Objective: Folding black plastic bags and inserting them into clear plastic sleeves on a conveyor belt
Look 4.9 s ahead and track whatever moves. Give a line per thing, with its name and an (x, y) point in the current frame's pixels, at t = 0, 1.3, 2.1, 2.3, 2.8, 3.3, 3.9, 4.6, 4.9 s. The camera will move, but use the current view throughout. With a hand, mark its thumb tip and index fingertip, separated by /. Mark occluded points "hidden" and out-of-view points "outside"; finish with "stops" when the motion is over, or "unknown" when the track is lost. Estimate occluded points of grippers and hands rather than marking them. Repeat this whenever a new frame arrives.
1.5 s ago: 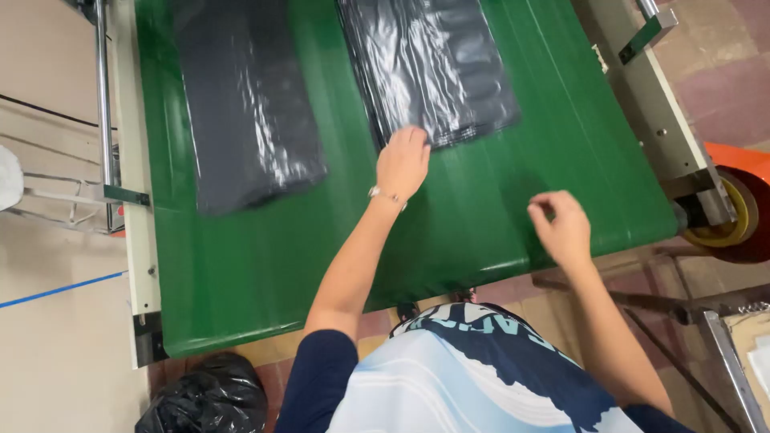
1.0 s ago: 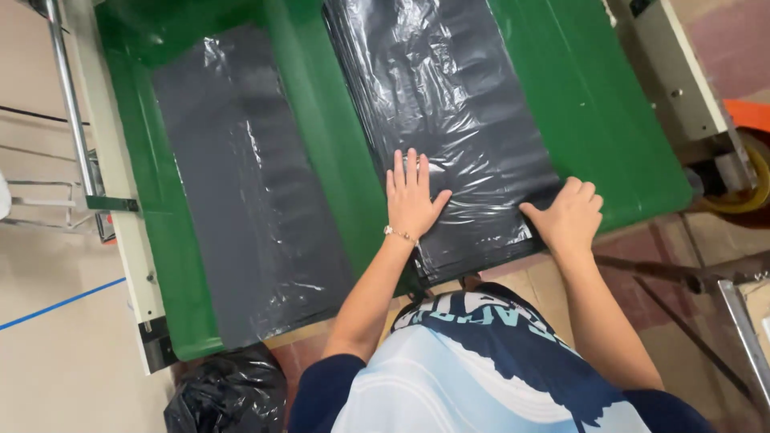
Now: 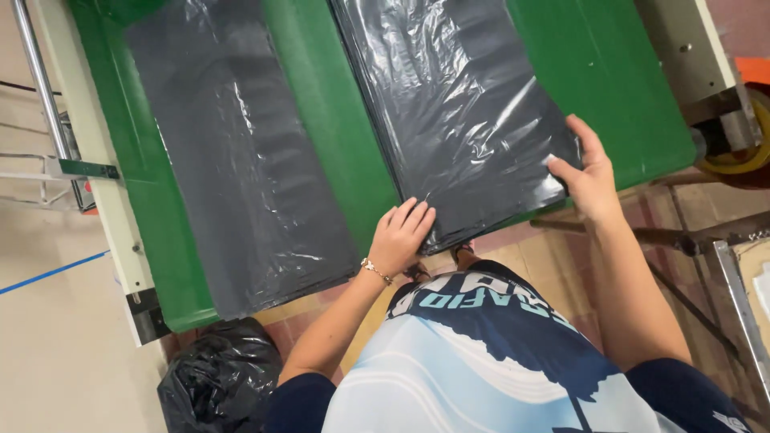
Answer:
stack of black plastic bags: (457, 114) (433, 73) (434, 62) (430, 55) (445, 84) (458, 116) (461, 134) (488, 157) (498, 148)
left hand: (429, 231)/(435, 211) (401, 174)/(391, 172) (460, 134)/(443, 98) (460, 106)/(445, 71) (357, 100)/(386, 96) (391, 144)/(340, 112) (435, 158)/(398, 114) (471, 188)/(463, 183) (442, 156)/(429, 147)
right hand: (552, 163)/(571, 118) (486, 75)/(492, 69) (451, 13)/(475, 6) outside (500, 83)/(490, 71) (537, 136)/(518, 133) (455, 124)/(465, 77) (470, 237)/(458, 217) (526, 170)/(515, 179)

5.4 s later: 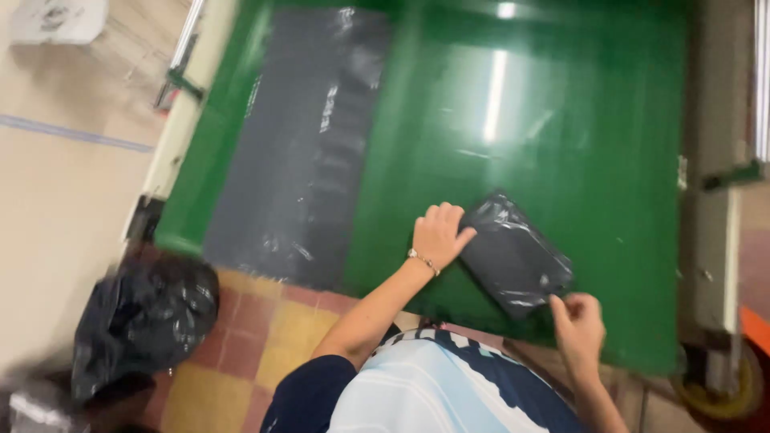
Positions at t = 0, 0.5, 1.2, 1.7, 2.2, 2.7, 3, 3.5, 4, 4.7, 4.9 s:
stack of black plastic bags: (513, 254) (493, 254) stops
stack of black plastic bags: (307, 144) (305, 151) (284, 130) (319, 142) (338, 150) (345, 149) (334, 165) (333, 176) (317, 172) stops
left hand: (474, 231)/(458, 217) (298, 284)/(283, 243) (221, 258)/(229, 241) (223, 150)/(224, 148) (259, 142)/(256, 135) (261, 133)/(262, 131) (267, 134)/(265, 135) (263, 133)/(266, 131) (313, 160)/(300, 125) (258, 228)/(257, 201) (257, 219)/(260, 213)
right hand: (556, 297)/(565, 305) (341, 305)/(322, 268) (309, 248)/(302, 237) (349, 184)/(353, 179) (360, 109)/(386, 95) (349, 52)/(367, 48) (323, 89)/(333, 92) (351, 188)/(343, 183) (309, 182)/(292, 163) (341, 186)/(346, 159) (298, 232)/(293, 196)

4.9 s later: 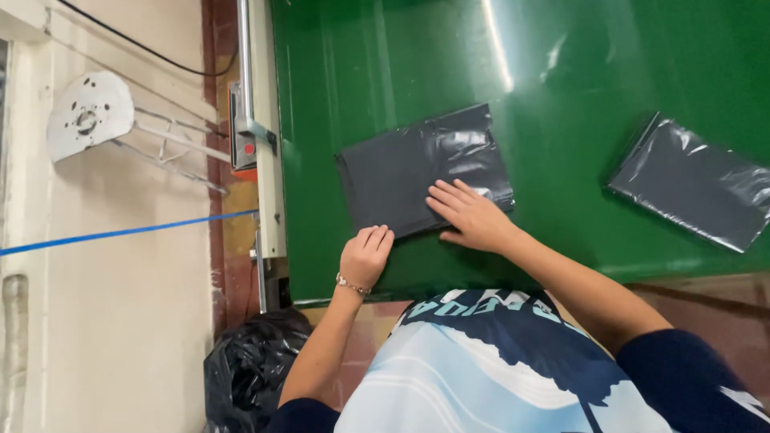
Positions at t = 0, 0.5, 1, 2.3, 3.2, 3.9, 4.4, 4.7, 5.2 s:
stack of black plastic bags: (421, 172) (418, 170) (434, 182) (571, 225) (652, 167) (735, 184) (756, 208) stops
left hand: (391, 239)/(392, 232) (388, 232)/(389, 233) (414, 255)/(408, 256) (564, 215)/(549, 208) (712, 176)/(703, 127) outside outside outside outside
right hand: (440, 237)/(427, 201) (455, 210)/(462, 198) (455, 246)/(432, 226) (628, 234)/(666, 195) (705, 207)/(740, 167) outside outside outside outside

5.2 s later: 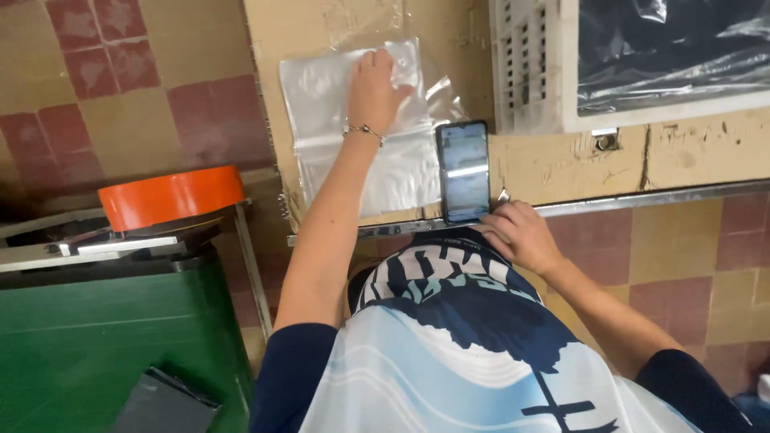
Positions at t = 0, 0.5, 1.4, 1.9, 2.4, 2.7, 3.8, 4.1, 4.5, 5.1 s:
left hand: (411, 88)/(392, 71) (382, 74)/(386, 73) (390, 69)/(386, 65) (412, 74)/(398, 77) (386, 69)/(391, 66) (388, 73)/(382, 73) (379, 86)/(378, 82) (393, 90)/(374, 83) (375, 80)/(367, 84) (365, 81)/(359, 84)
right hand: (483, 232)/(483, 219) (488, 234)/(487, 220) (493, 228)/(496, 210) (501, 202)/(501, 192) (451, 154)/(446, 135) (415, 60)/(411, 39) (386, 77)/(399, 81) (384, 74)/(395, 80) (379, 70)/(391, 78) (372, 70)/(384, 79)

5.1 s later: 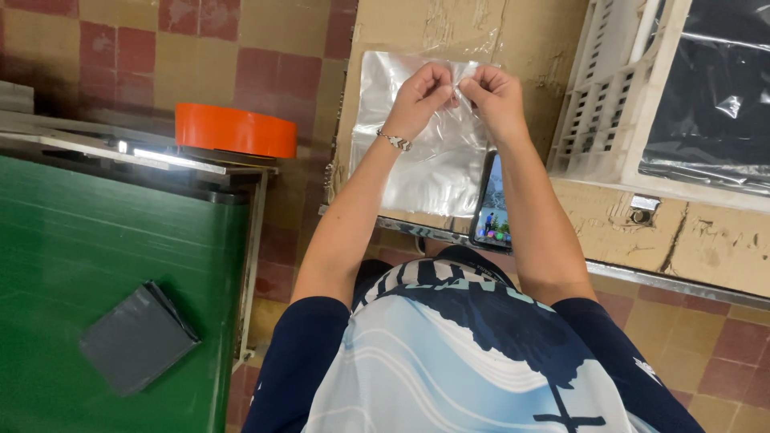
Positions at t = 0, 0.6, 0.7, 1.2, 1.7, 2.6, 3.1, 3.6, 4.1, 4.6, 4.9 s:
stack of black plastic bags: (138, 338) (138, 338) (138, 338) (138, 338) (138, 338) (138, 338) (138, 338) (151, 337) (183, 292) (133, 336) (85, 368)
clear plastic sleeve: (426, 132) (426, 133) (426, 135) (429, 138) (425, 142) (426, 132) (278, 281) outside outside outside outside
left hand: (450, 88)/(445, 89) (460, 100)/(445, 92) (457, 98)/(445, 96) (448, 94)/(441, 98) (440, 99)/(436, 105) (425, 100)/(423, 99) (283, 220)/(261, 222) outside (93, 423)/outside (103, 374)/(77, 361) outside
right hand: (460, 81)/(468, 92) (461, 83)/(466, 95) (460, 83)/(466, 96) (456, 87)/(468, 103) (452, 88)/(462, 103) (462, 91)/(459, 82) (342, 252)/(330, 224) (149, 332)/(133, 323) (177, 311)/(164, 269) (132, 338)/(97, 340) (70, 330)/(106, 337)

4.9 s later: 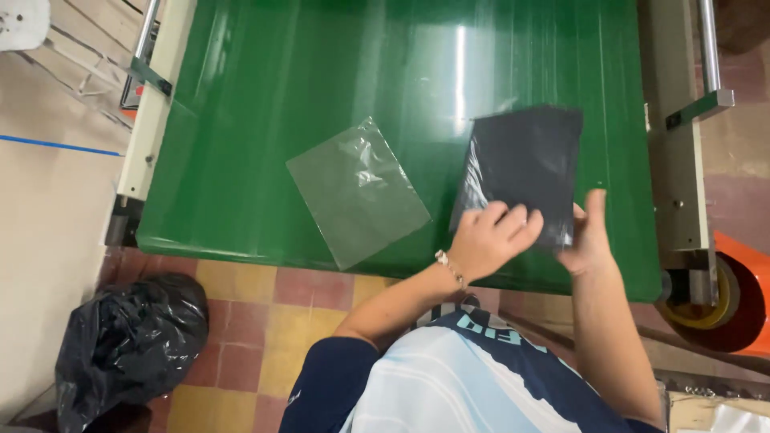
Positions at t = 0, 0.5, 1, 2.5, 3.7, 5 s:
stack of black plastic bags: (520, 178) (506, 228) (446, 273) (405, 243) (420, 250) (399, 221)
clear plastic sleeve: (359, 192) (358, 184) (362, 166) (386, 140) (390, 135) (377, 117)
left hand: (527, 225)/(539, 218) (380, 237)/(371, 226) (385, 202)/(383, 201) (394, 176)/(399, 164) (399, 174)/(394, 173) (405, 168)/(413, 162)
right hand: (594, 185)/(551, 195) (524, 224)/(536, 211) (464, 265)/(470, 254) (418, 236)/(410, 213) (441, 250)/(447, 241) (414, 210)/(415, 194)

